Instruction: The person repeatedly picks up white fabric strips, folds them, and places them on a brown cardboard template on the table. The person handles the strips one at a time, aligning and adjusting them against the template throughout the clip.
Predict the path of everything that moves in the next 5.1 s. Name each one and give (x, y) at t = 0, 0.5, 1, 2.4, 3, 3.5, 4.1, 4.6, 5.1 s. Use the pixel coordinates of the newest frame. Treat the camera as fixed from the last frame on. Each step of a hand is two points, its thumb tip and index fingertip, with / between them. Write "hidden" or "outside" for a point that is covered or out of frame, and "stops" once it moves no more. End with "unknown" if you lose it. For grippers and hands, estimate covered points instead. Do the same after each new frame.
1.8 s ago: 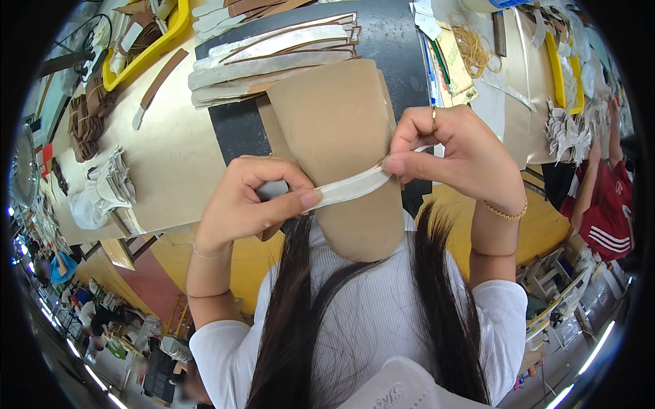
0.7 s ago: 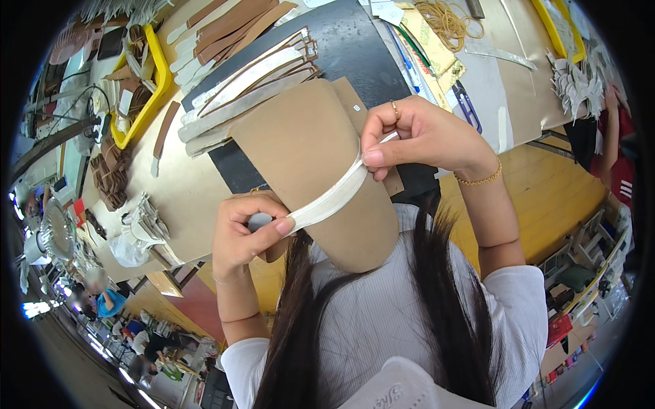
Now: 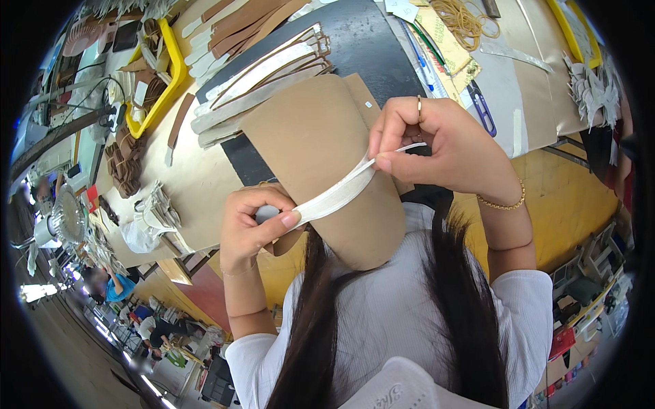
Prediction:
white-grey padded fabric strip: (337, 196) (340, 199) (340, 199) (341, 199) (342, 196) (318, 204) (493, 7) (396, 124) (347, 197)
brown leather strap with grey tab: (285, 242) (284, 242) (282, 241) (283, 243) (283, 241) (284, 248) (279, 361) (337, 186) (333, 191)
left hand: (294, 216)/(293, 216) (297, 215)/(295, 218) (297, 218)/(294, 218) (290, 223)/(288, 221) (290, 222)/(288, 221) (298, 209)/(295, 216) (180, 331)/(64, 167) (285, 186)/(248, 154) (260, 192)/(296, 177)
right hand: (381, 164)/(395, 159) (384, 161)/(396, 159) (377, 164)/(391, 157) (377, 145)/(377, 149) (373, 139)/(376, 130) (357, 212)/(336, 184) (489, 87)/(469, 54) (434, 153)/(425, 141) (357, 199)/(371, 195)

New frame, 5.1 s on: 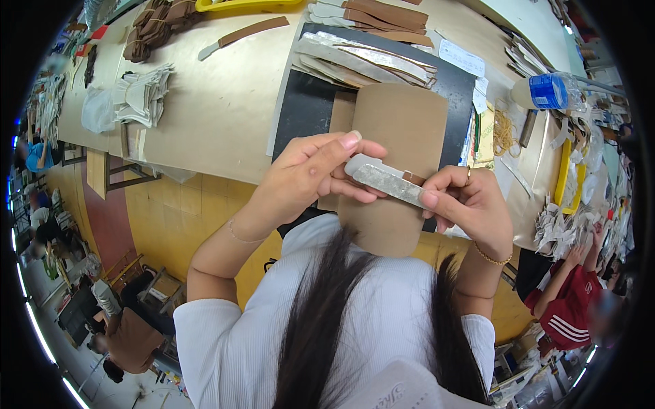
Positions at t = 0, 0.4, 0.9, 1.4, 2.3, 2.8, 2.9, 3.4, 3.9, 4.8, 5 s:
white-grey padded fabric strip: (407, 190) (406, 190) (404, 189) (404, 193) (403, 195) (402, 195) (399, 196) (390, 195) (373, 197) (361, 192) (360, 192)
brown leather strap with grey tab: (414, 178) (413, 178) (411, 177) (413, 181) (413, 183) (416, 184) (412, 185) (394, 185) (372, 186) (379, 181) (377, 182)
left hand: (354, 139)/(380, 150) (370, 179)/(381, 153) (369, 177)/(383, 156) (359, 173)/(366, 144) (359, 175)/(344, 135) (362, 176)/(346, 137) (358, 176)/(343, 137) (328, 163)/(318, 123) stops
right hand: (423, 195)/(421, 199) (419, 193)/(420, 199) (416, 193)/(420, 199) (417, 198)/(424, 198) (416, 194)/(429, 197) (419, 194)/(441, 197) (415, 194)/(439, 200) (431, 212)/(439, 205) (423, 195)/(425, 201) (425, 188)/(412, 195) (421, 188)/(410, 195)

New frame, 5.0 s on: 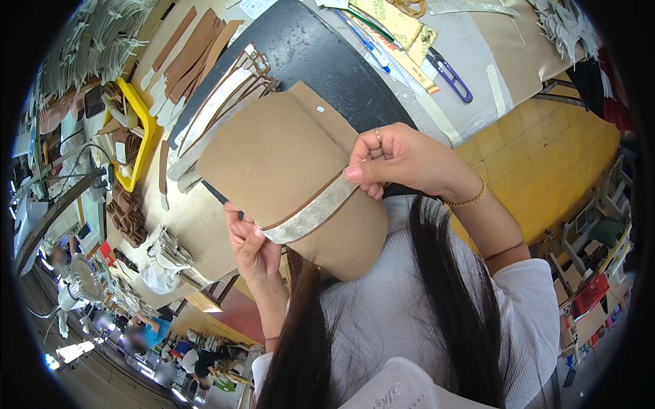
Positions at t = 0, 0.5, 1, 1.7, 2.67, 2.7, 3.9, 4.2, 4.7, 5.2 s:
white-grey padded fabric strip: (317, 212) (316, 208) (323, 199) (316, 204) (211, 170) (196, 163) (208, 137) stops
brown leather strap with grey tab: (311, 201) (310, 197) (317, 186) (310, 192) (211, 154) (195, 144) hidden hidden hidden hidden
brown leather strap with grey tab: (163, 172) (163, 172) (163, 172) (163, 172) (163, 172) (163, 172) (124, 213) (242, 262) (319, 223) (248, 271)
white padded fabric strip with cord: (475, 8) (475, 8) (475, 8) (475, 8) (475, 8) (475, 8) (459, 17) (482, 30) (391, 244) (286, 268)
left hand: (262, 229)/(239, 201) (260, 228)/(238, 200) (264, 234)/(240, 210) (270, 225)/(249, 207) (182, 223)/(172, 206) (167, 218)/(159, 202) (122, 256)/(118, 252) (165, 310)/(163, 290) (268, 257)/(277, 251) (269, 279)/(265, 271)
right hand: (346, 174)/(354, 177) (350, 167)/(360, 176) (410, 93)/(408, 78) (383, 228)/(362, 136) (282, 92)/(263, 60) (258, 76)/(245, 55) (465, 19)/(462, 9) (479, 25)/(494, 28) (383, 200)/(379, 274) (379, 175)/(329, 184)

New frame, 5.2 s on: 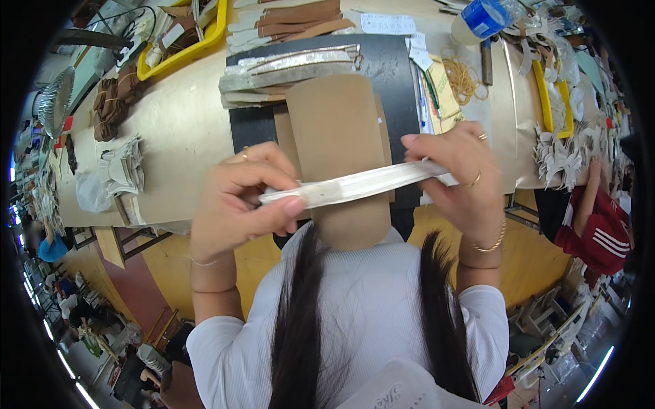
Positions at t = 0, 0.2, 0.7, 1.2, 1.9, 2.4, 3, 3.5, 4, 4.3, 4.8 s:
brown leather strap with grey tab: (276, 190) (313, 188) (340, 183) (230, 127) (205, 140) stops
white padded fabric strip with cord: (360, 184) (364, 192) (362, 192) (369, 187) (414, 148) (379, 159) (418, 141) (353, 136) (341, 147) (347, 145) (353, 144)
left hand: (300, 206)/(299, 197) (284, 213)/(281, 200) (286, 212)/(283, 199) (175, 173)/(173, 159) (384, 166)/(387, 129) (416, 131)/(414, 128) (417, 146)/(409, 144) (410, 53)/(402, 48) (310, 161)/(304, 127) (321, 174)/(312, 142) (320, 177)/(323, 157)
right hand: (422, 170)/(415, 147) (432, 190)/(433, 140) (443, 185)/(444, 133) (430, 162)/(426, 144) (403, 160)/(430, 96) (426, 141)/(445, 124) (423, 154)/(442, 140) (361, 292)/(355, 297) (458, 164)/(460, 148) (501, 114)/(442, 68) (389, 125)/(411, 60)

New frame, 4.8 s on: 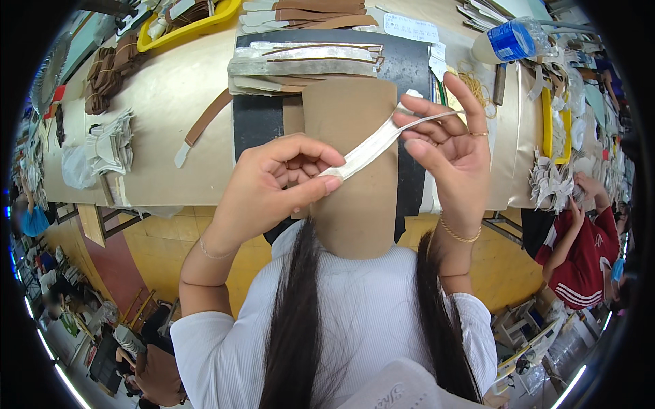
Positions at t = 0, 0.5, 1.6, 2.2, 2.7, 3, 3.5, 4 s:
left hand: (332, 182)/(337, 161) (333, 184)/(345, 155) (322, 192)/(346, 176) (317, 195)/(340, 176) (306, 204)/(313, 183) (303, 200)/(304, 169) stops
right hand: (412, 141)/(442, 77) (416, 166)/(515, 93) (403, 144)/(467, 70) (393, 149)/(436, 93) (399, 148)/(448, 80) (395, 144)/(452, 77) (389, 154)/(448, 92) (396, 133)/(448, 73)

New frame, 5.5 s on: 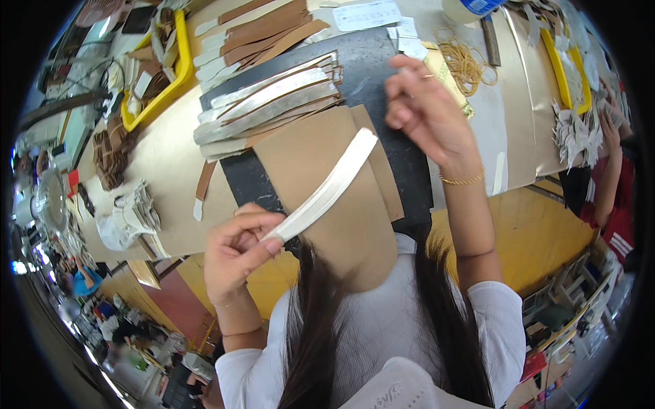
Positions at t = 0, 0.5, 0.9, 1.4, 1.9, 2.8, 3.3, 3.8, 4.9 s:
white padded fabric strip with cord: (330, 191) (293, 192) (243, 184) (247, 163) (218, 160) (231, 143) (230, 138) (273, 175) (227, 160)
left hand: (277, 243)/(277, 216) (221, 214)/(212, 144) (237, 196)/(136, 171) (294, 204)/(239, 137) (307, 208)/(230, 148) (314, 202)/(235, 132) (308, 200)/(245, 149) (314, 205)/(270, 149) (253, 187)/(210, 154)
right hand: (404, 80)/(390, 64) (378, 183)/(368, 141) (365, 187)/(374, 163) (350, 194)/(345, 184) (346, 193)/(331, 196) (343, 198)/(349, 189) (323, 201)/(337, 184) (332, 224)/(316, 179) (322, 203)/(308, 202)

